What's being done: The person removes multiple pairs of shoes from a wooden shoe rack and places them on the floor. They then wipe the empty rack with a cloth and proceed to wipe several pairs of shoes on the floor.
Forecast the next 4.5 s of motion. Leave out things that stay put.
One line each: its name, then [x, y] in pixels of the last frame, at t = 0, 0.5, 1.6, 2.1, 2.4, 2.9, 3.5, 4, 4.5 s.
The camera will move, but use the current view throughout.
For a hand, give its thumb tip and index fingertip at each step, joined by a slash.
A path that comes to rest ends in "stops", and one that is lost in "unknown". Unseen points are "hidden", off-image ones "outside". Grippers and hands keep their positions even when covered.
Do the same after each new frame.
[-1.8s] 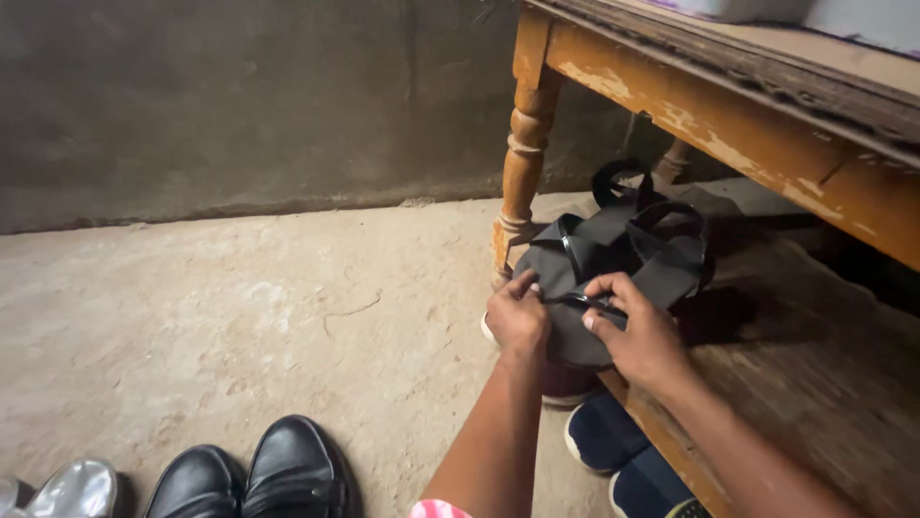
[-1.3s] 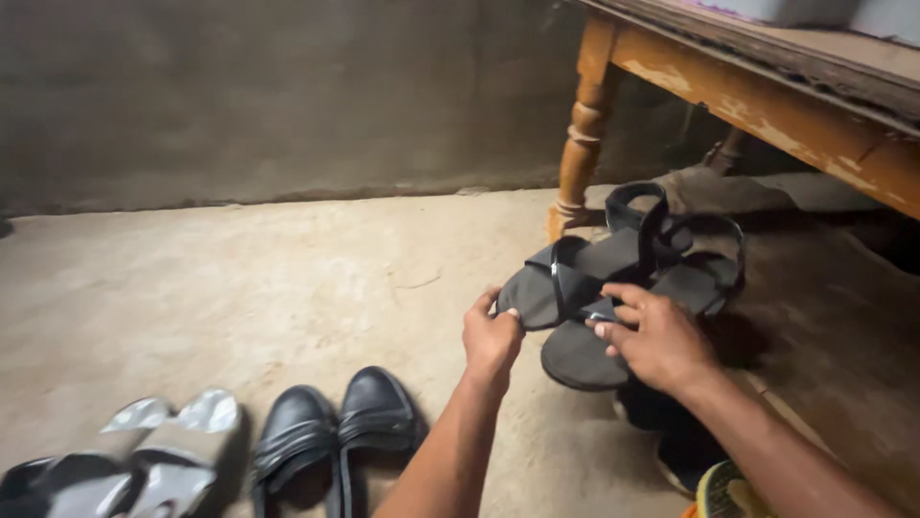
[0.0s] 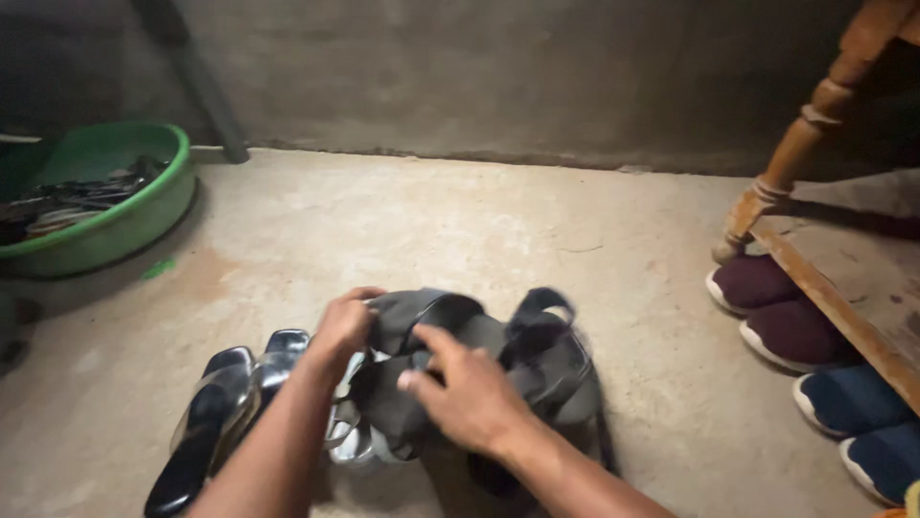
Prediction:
black strappy sandal: [467, 328] [456, 314] [498, 308] [462, 363] [432, 348] [440, 366] [439, 357] stops
black strappy sandal: [460, 396] [439, 392] [446, 370] [395, 373] [371, 384] [371, 355] stops
left hand: [367, 314]/[386, 296] [398, 341]/[386, 321] [390, 327]/[393, 334] [375, 303]/[377, 298] [398, 334]/[411, 295] [462, 339]/[450, 308] [629, 372]/[619, 347] [744, 378]/[714, 358] [822, 418]/[794, 386]
right hand: [410, 382]/[427, 330] [420, 410]/[434, 369] [484, 336]/[475, 328] [419, 348]/[423, 333] [400, 392]/[426, 356] [468, 377]/[482, 378] [628, 394]/[624, 388] [712, 415]/[723, 380] [820, 456]/[821, 415]

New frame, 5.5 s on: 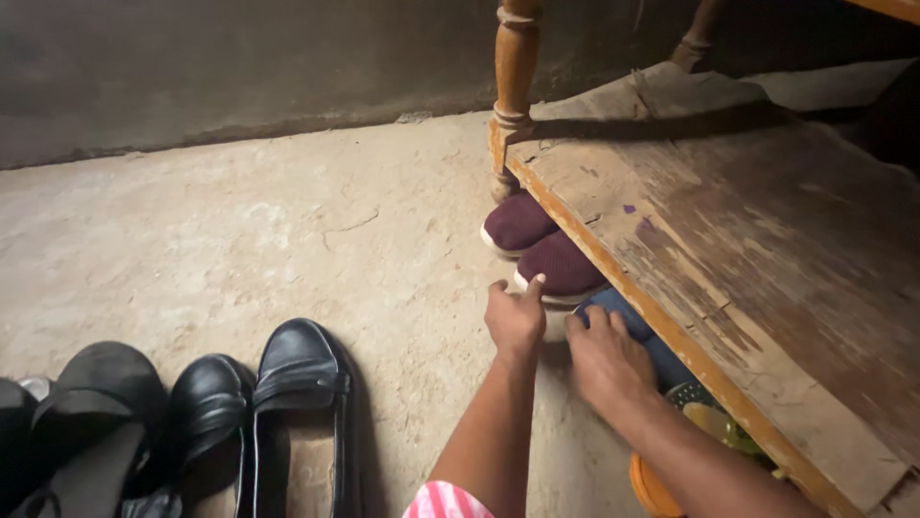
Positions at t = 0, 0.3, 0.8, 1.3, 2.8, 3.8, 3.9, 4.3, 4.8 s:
maroon slip-on shoe: [561, 268] [566, 266] [518, 285] [413, 272] [329, 368] [426, 383] [425, 368] [403, 363] [403, 363]
blue knit slip-on shoe: [611, 312] [615, 312] [543, 354] [402, 418] outside outside outside outside outside
left hand: [541, 278]/[501, 283] [539, 278]/[525, 259] [443, 316]/[430, 300] [227, 322]/[254, 305] outside [121, 504]/[104, 455] outside/[119, 467] outside/[231, 468] outside/[288, 494]
right hand: [584, 358]/[576, 329] [583, 347]/[574, 343] [472, 406]/[459, 395] [277, 514]/[279, 495] [231, 447]/[264, 430] [366, 475]/[380, 468] [357, 463]/[376, 452] outside/[331, 499] outside

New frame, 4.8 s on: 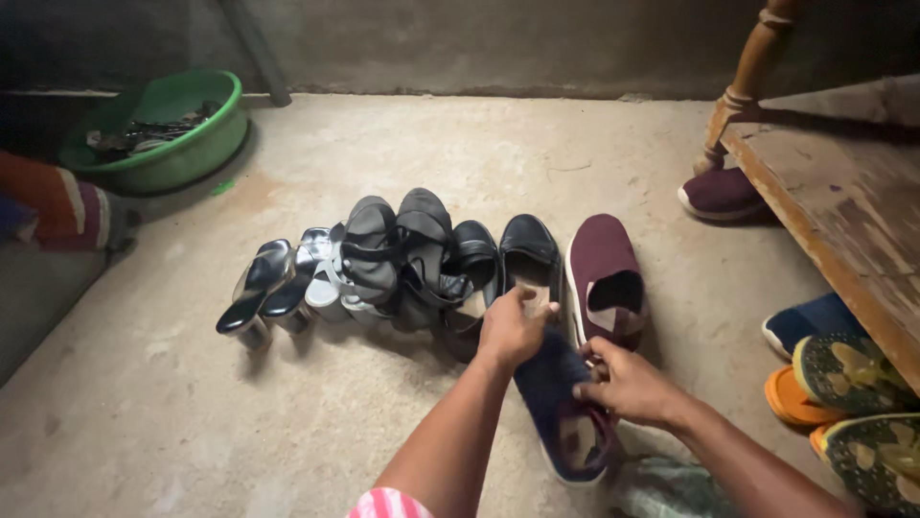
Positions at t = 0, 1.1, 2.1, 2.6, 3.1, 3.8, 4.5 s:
maroon slip-on shoe: [722, 196] [722, 196] [722, 196] [725, 190] [720, 192] [712, 197] [694, 240]
blue knit slip-on shoe: [563, 403] [597, 360] stops
left hand: [555, 307]/[530, 294] [676, 241]/[666, 219] [663, 233]/[671, 194] [656, 235]/[662, 197] [658, 249]/[668, 209] [665, 240]/[658, 200] [635, 272]/[618, 245]
right hand: [575, 391]/[578, 365] [687, 290]/[694, 265] [708, 249]/[698, 225] [693, 265]/[685, 248] [694, 224]/[693, 225] [677, 242]/[675, 238] [700, 229]/[713, 214]

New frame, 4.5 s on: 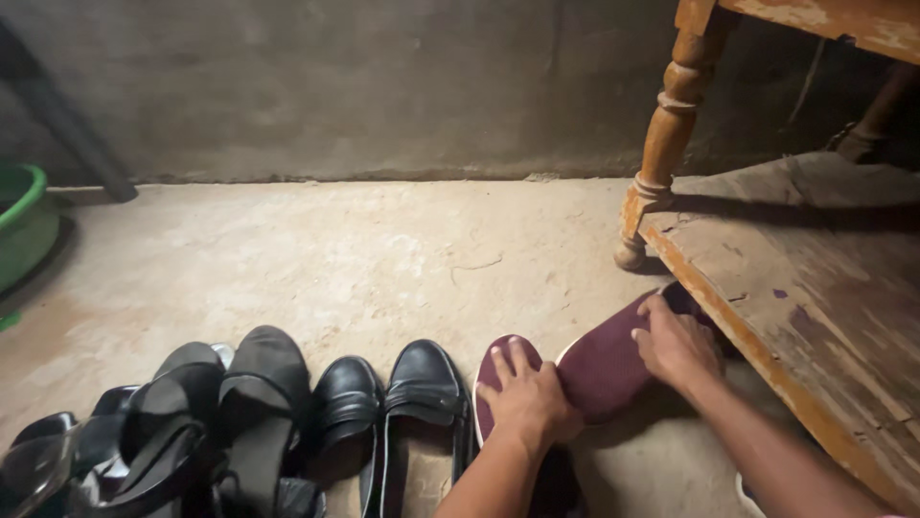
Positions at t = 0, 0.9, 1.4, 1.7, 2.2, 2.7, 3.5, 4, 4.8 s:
maroon slip-on shoe: [515, 417] [534, 448] [535, 442] [517, 396] [489, 338] [496, 345] stops
maroon slip-on shoe: [632, 353] [609, 405] [592, 397] [571, 363] [558, 345] stops
blue knit slip-on shoe: [753, 492] [753, 492] [753, 492] [753, 492] [753, 492] [753, 492] [852, 497] [815, 491] outside
left hand: [569, 422]/[545, 376] [552, 419]/[525, 381] [517, 413]/[522, 415] [528, 406]/[509, 377] [534, 364]/[504, 305] [606, 418]/[598, 347] outside/[706, 455] [674, 504]/[673, 444] outside/[596, 466]
right hand: [637, 338]/[648, 317] [618, 384]/[630, 366] [587, 426]/[580, 411] [583, 379]/[570, 363] [566, 356]/[563, 333] [609, 413]/[610, 359] [779, 508]/[770, 489] [737, 491]/[736, 463] [719, 508]/[682, 474]

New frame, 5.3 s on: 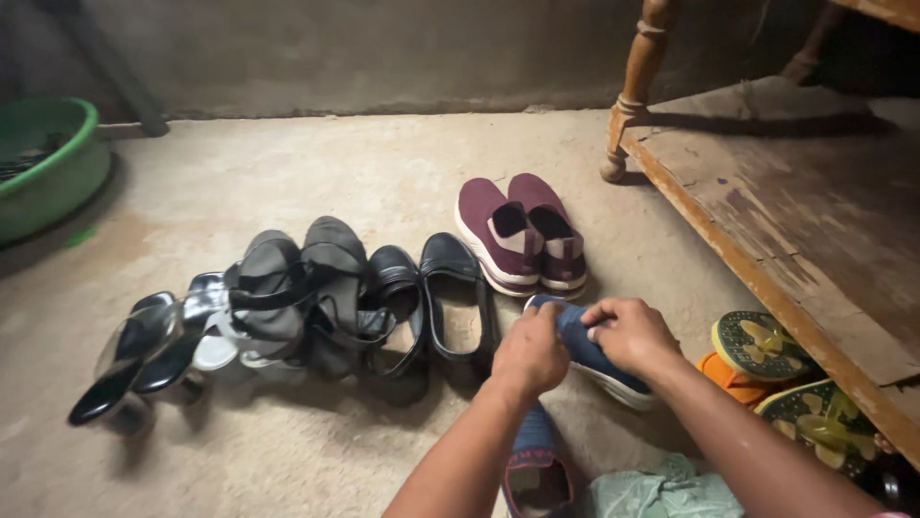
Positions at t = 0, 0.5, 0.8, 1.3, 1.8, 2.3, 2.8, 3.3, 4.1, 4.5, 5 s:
blue knit slip-on shoe: [536, 463] [536, 463] [536, 463] [543, 453] [458, 490] [249, 469] [230, 474] [215, 463] stops
blue knit slip-on shoe: [592, 350] [493, 372] [465, 445] [469, 466] [392, 491] [190, 478] [157, 477] [138, 492] stops
left hand: [555, 339]/[560, 307] [476, 351]/[443, 314] [438, 433]/[432, 386] [449, 467]/[440, 420] [355, 506]/[357, 458] outside/[115, 461] [108, 481]/[114, 434] [319, 420]/[315, 379] [648, 407]/[632, 367] [724, 427]/[703, 385] [701, 404]/[677, 382]
right hand: [595, 337]/[593, 322] [496, 360]/[484, 338] [485, 382]/[476, 384] [537, 460]/[534, 398] [466, 492]/[453, 429] [246, 468]/[235, 405] [220, 474]/[220, 418] [366, 432]/[370, 396] [642, 418]/[640, 386] [715, 420]/[729, 392] [757, 414]/[760, 369]

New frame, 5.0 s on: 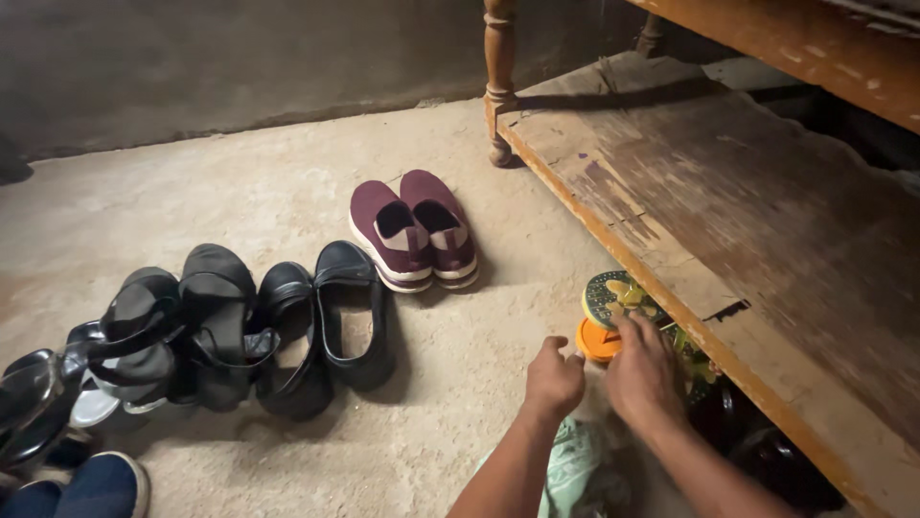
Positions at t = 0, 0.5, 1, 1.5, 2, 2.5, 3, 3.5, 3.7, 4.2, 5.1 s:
orange flip-flop: [598, 341] [594, 346] [537, 380] [423, 437] outside outside stops
green and yellow patterned flip-flop: [621, 301] [616, 307] [587, 330] [470, 406] [399, 452] [392, 460] [397, 464] [390, 367] [384, 312] [371, 298] [370, 294]
left hand: [580, 354]/[562, 339] [587, 351]/[565, 345] [506, 367]/[500, 355] [341, 418]/[352, 408] [308, 482]/[318, 468] [263, 486]/[273, 446] [313, 448]/[311, 435] [303, 347]/[301, 335] [308, 327]/[310, 316] [323, 317]/[334, 306] [352, 328]/[336, 306]
right hand: [620, 353]/[618, 313] [621, 334]/[620, 291] [560, 337]/[562, 301] [411, 384]/[408, 371] [332, 412]/[340, 401] [310, 431]/[333, 392] [373, 451]/[382, 407] [380, 364]/[386, 347] [377, 306]/[383, 293] [382, 294]/[383, 270] [399, 326]/[403, 301]

